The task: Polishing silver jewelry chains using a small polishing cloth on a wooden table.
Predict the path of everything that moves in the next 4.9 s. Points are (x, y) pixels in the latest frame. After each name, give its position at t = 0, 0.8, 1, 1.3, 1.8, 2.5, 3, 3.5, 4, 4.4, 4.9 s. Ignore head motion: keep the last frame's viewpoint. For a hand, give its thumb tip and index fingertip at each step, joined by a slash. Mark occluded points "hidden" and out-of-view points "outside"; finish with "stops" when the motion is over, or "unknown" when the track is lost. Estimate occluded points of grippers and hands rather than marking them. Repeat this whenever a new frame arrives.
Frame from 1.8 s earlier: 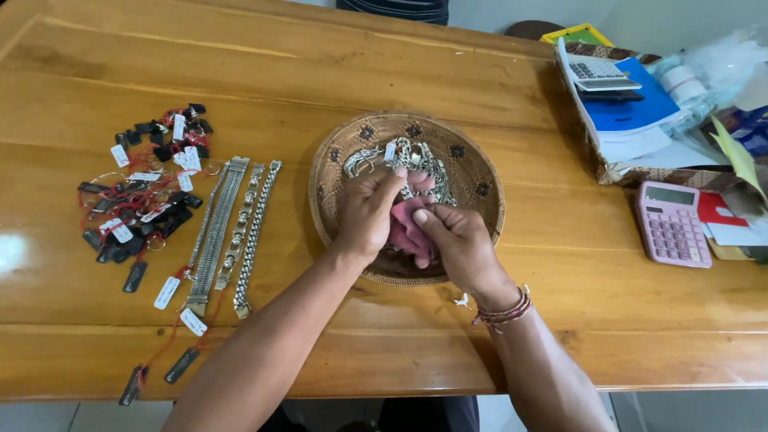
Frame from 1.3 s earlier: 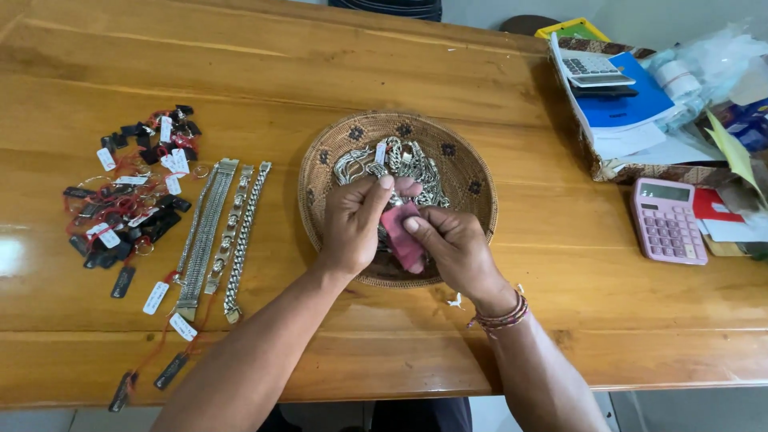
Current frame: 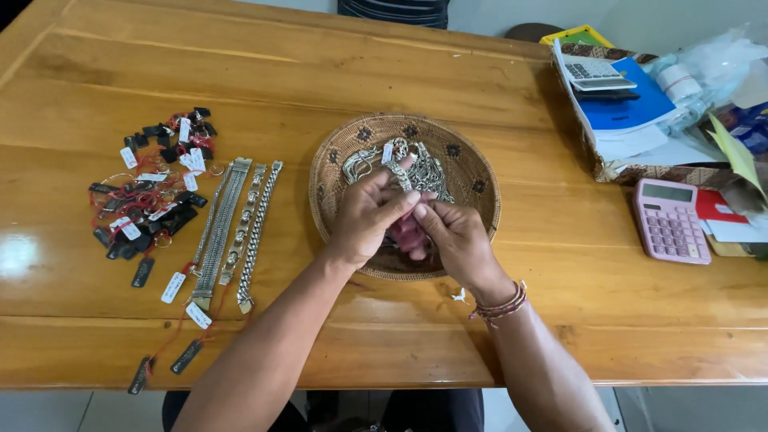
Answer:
pink polishing cloth: (408, 232) (413, 227) (404, 235) (407, 229) (408, 235) (403, 211) (421, 210) (420, 209) (418, 205) (421, 200) (424, 200)
silver chain bracelet: (402, 180) (397, 181) (394, 182) (396, 182) (394, 185) (384, 175) (391, 181) stops
left hand: (415, 197)/(416, 165) (420, 197)/(426, 190) (409, 192)/(415, 170) (407, 194)/(412, 165) (402, 185)/(408, 156) (393, 181)/(390, 148) (422, 202)/(406, 162) (413, 201)/(402, 169) (410, 198)/(393, 160) stops
right hand: (411, 204)/(407, 234) (410, 206)/(410, 239) (407, 222)/(402, 236) (412, 214)/(406, 232) (406, 217)/(393, 236) (415, 209)/(403, 221) (424, 206)/(416, 214) (436, 202)/(436, 193) (429, 208)/(447, 203) (447, 196)/(467, 190) (442, 200)/(445, 201)

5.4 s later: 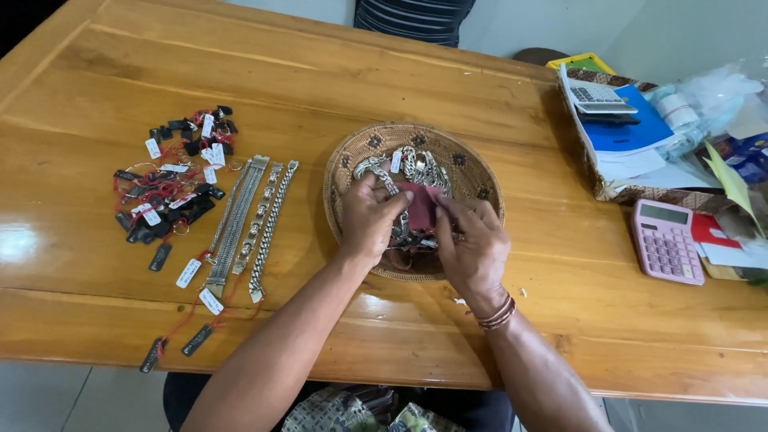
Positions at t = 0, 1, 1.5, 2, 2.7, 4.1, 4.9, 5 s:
pink polishing cloth: (421, 206) (419, 205) (443, 217) (420, 231) (424, 232) (434, 224) (428, 221) (434, 217)
silver chain bracelet: (390, 186) (389, 185) (397, 181) (415, 187) (413, 187) (419, 188) (413, 188) (411, 187)
left hand: (409, 192)/(397, 165) (421, 192)/(401, 162) (406, 185)/(410, 165) (423, 193)/(432, 171) (418, 194)/(424, 163) (435, 206)/(435, 198) (420, 191)/(433, 191) (421, 194)/(432, 192)
right hand: (442, 213)/(438, 203) (429, 225)/(417, 211) (448, 213)/(449, 208) (420, 226)/(424, 222) (429, 221)/(417, 240) (428, 219)/(422, 226) (435, 214)/(426, 242) (436, 210)/(429, 244)

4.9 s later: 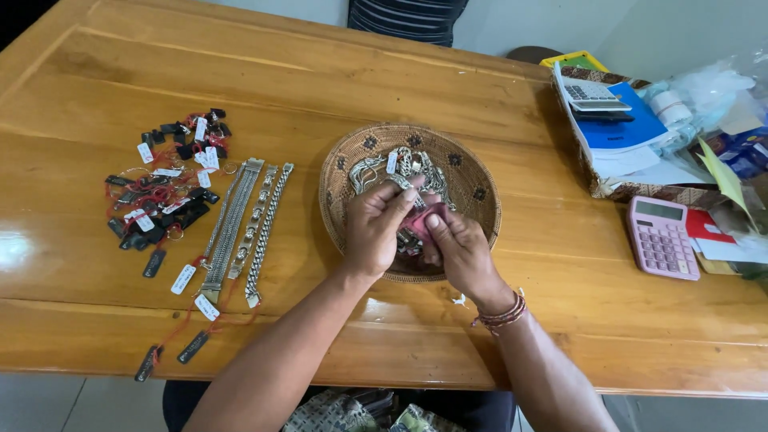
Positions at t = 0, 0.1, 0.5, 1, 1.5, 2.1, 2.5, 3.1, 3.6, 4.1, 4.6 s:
pink polishing cloth: (424, 222) (430, 217) (432, 221) (429, 218) (416, 228) (417, 239) (405, 235) (411, 248) (415, 231) (425, 228) (418, 246)
silver chain bracelet: (408, 188) (406, 188) (410, 189) (412, 195) (409, 201) (405, 205) (400, 201) (400, 205) (404, 191) (405, 185) (405, 197)
left hand: (416, 192)/(428, 192) (416, 195)/(428, 192) (425, 196)/(433, 222) (417, 194)/(440, 208) (401, 186)/(424, 183) (393, 179)/(416, 175) (386, 174)/(409, 171) (386, 174)/(411, 168) (411, 186)/(422, 178) (427, 200)/(431, 193) (408, 184)/(410, 192)
right hand: (431, 215)/(422, 243) (432, 211)/(426, 244) (433, 209)/(428, 242) (430, 212)/(423, 232) (427, 222)/(414, 236) (414, 243)/(408, 244) (417, 237)/(404, 234) (411, 237)/(403, 256) (422, 222)/(422, 249) (430, 216)/(424, 245) (417, 242)/(411, 243)

